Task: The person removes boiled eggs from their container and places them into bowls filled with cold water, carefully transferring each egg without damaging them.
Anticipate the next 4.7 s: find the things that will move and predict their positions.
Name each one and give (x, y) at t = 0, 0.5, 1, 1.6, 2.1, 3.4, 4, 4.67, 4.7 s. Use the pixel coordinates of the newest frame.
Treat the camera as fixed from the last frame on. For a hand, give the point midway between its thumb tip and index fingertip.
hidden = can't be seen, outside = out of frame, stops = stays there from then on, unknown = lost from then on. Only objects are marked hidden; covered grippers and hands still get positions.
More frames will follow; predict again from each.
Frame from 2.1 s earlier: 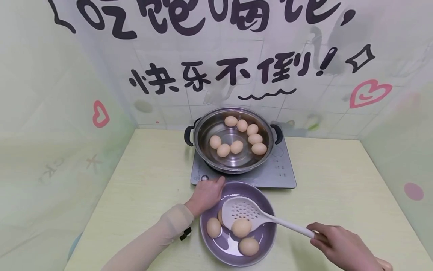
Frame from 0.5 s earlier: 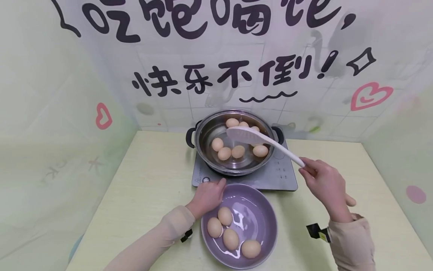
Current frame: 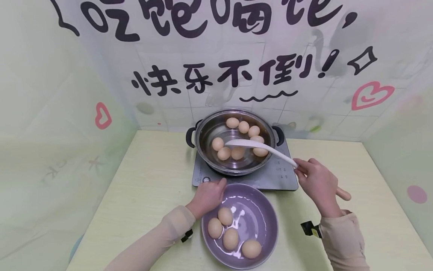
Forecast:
white slotted spoon with wooden handle end: (272, 151) (269, 163) (265, 164) (260, 165) (259, 166) (278, 172) (293, 202) (290, 222) (291, 222)
brown egg: (237, 153) (231, 166) (230, 165) (225, 163) (225, 160) (241, 158) (252, 189) (249, 217) (249, 218)
brown egg: (224, 154) (215, 158) (217, 153) stops
right hand: (289, 166) (286, 176) (282, 177) (277, 178) (275, 179) (296, 190) (319, 226) (318, 241) (318, 241)

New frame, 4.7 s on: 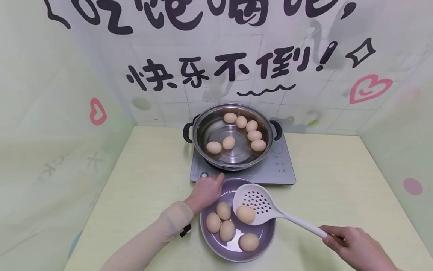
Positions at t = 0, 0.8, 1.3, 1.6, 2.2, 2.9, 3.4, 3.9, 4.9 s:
white slotted spoon with wooden handle end: (288, 217) (285, 214) (286, 206) (281, 185) (266, 142) (263, 152) (259, 158) (256, 158) (257, 162)
brown egg: (246, 214) (234, 227) stops
brown egg: (229, 142) (229, 142) (229, 142) (229, 142) (229, 142) (226, 154) (225, 160) (222, 159) (226, 158)
right hand: (315, 235) (315, 231) (314, 223) (305, 202) (282, 160) (280, 167) (279, 172) (272, 172) (274, 176)

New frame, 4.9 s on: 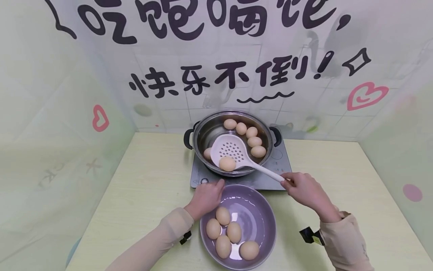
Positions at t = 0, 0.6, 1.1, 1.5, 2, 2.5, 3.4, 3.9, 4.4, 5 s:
white slotted spoon with wooden handle end: (257, 167) (270, 169) (283, 187) (288, 208) (293, 220) (292, 220) (284, 174) (260, 153) (249, 156) (247, 163)
brown egg: (227, 163) (238, 161) (248, 178) (252, 199) (257, 216) (256, 239) stops
brown egg: (208, 154) (208, 154) (208, 154) (208, 154) (208, 154) (208, 154) (208, 154) (208, 154) (215, 155) (217, 163)
right hand: (274, 181) (286, 185) (304, 206) (311, 231) (318, 241) (318, 240) (307, 195) (276, 173) (265, 174) (264, 182)

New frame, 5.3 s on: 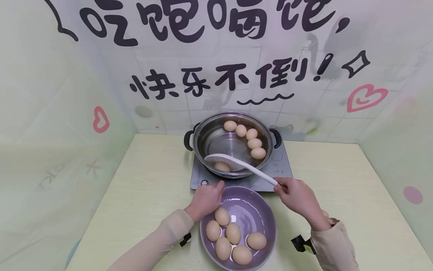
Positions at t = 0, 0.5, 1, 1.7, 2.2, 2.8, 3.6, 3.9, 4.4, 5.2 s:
white slotted spoon with wooden handle end: (250, 167) (254, 168) (255, 169) (267, 169) (284, 185) (293, 214) (286, 219) (286, 216) (290, 175) (287, 150)
brown egg: (222, 167) (224, 165) (224, 164) (232, 163) (245, 178) (254, 206) (246, 231) (243, 222) stops
right hand: (268, 185) (272, 184) (273, 183) (285, 184) (305, 203) (317, 235) (313, 237) (313, 234) (319, 194) (304, 160)

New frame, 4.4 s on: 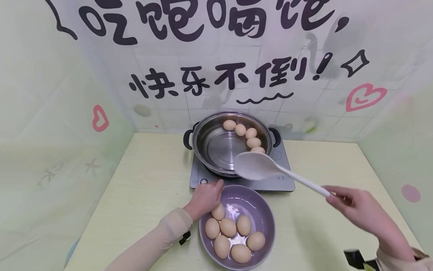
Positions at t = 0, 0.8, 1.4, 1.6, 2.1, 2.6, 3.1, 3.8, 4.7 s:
white slotted spoon with wooden handle end: (290, 174) (286, 149) (283, 152) (279, 155) (269, 161) (260, 162) (257, 165) (257, 165) (273, 170)
brown egg: (258, 151) (257, 154) (252, 160) (248, 165) (233, 168) (225, 165) (222, 162) (220, 162) (234, 163)
right hand: (318, 193) (303, 159) (301, 160) (297, 161) (285, 167) (277, 171) (273, 173) (274, 178) (294, 187)

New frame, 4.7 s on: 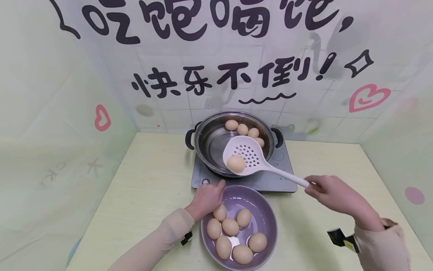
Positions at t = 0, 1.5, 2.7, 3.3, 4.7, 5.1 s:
white slotted spoon with wooden handle end: (276, 171) (288, 220) (291, 171) (286, 135) (282, 156) (273, 159)
brown egg: (236, 163) (248, 223) (242, 235) stops
brown egg: (259, 142) (259, 142) (259, 142) (259, 142) (246, 166) (240, 167)
right hand: (297, 188) (311, 238) (318, 189) (305, 148) (299, 162) (291, 166)

